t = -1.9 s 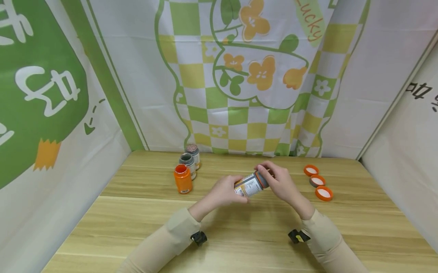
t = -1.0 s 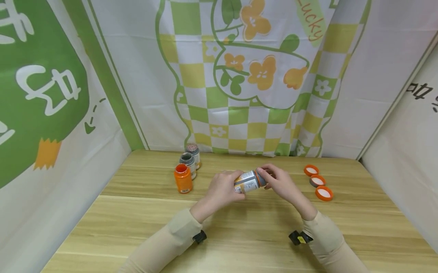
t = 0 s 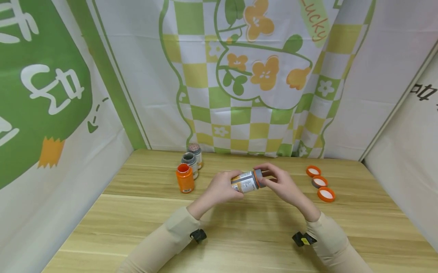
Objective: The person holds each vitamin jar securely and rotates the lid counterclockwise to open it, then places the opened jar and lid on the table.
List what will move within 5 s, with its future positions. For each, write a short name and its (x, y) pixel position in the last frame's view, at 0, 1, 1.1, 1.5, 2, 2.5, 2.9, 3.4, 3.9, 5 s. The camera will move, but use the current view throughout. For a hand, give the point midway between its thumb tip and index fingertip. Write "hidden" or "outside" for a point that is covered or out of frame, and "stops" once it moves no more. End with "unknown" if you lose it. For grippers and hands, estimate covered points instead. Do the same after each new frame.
right hand: (249, 172) (251, 181) (251, 181) (251, 175) (251, 172) (252, 174) (251, 175) (250, 176) (251, 179) (254, 180)

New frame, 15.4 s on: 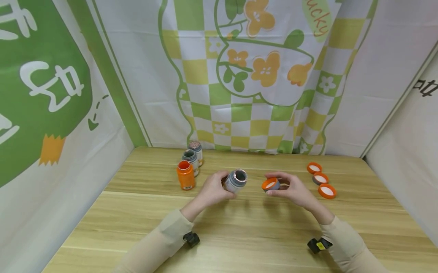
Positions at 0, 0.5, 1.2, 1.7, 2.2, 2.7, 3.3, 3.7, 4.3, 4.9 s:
gray vitamin jar with white label: (235, 181) (230, 181) (221, 181) (217, 183) (212, 184) (207, 186) (199, 186) (195, 188) (189, 190) (184, 190)
gray and orange jar lid: (271, 185) (272, 186) (276, 189) (280, 192) (284, 196) (289, 197) (294, 197) (299, 199) (305, 200) (312, 202)
left hand: (229, 186) (225, 186) (218, 185) (214, 186) (210, 187) (204, 189) (197, 189) (192, 189) (186, 191) (182, 193)
right hand: (260, 183) (261, 182) (264, 186) (268, 189) (272, 192) (277, 193) (283, 193) (287, 194) (293, 197) (300, 200)

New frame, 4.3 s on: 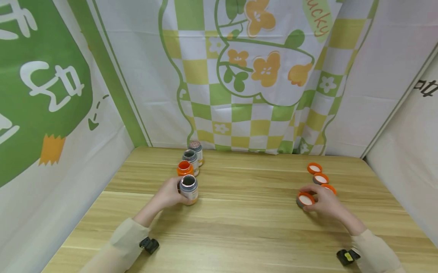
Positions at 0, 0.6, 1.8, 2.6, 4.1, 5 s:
gray vitamin jar with white label: (189, 190) (184, 190) (180, 190) stops
gray and orange jar lid: (305, 200) (312, 202) (325, 205) (333, 205) stops
left hand: (187, 192) (182, 193) (177, 192) stops
right hand: (293, 197) (300, 200) (312, 203) (321, 204) (324, 202) (324, 201)

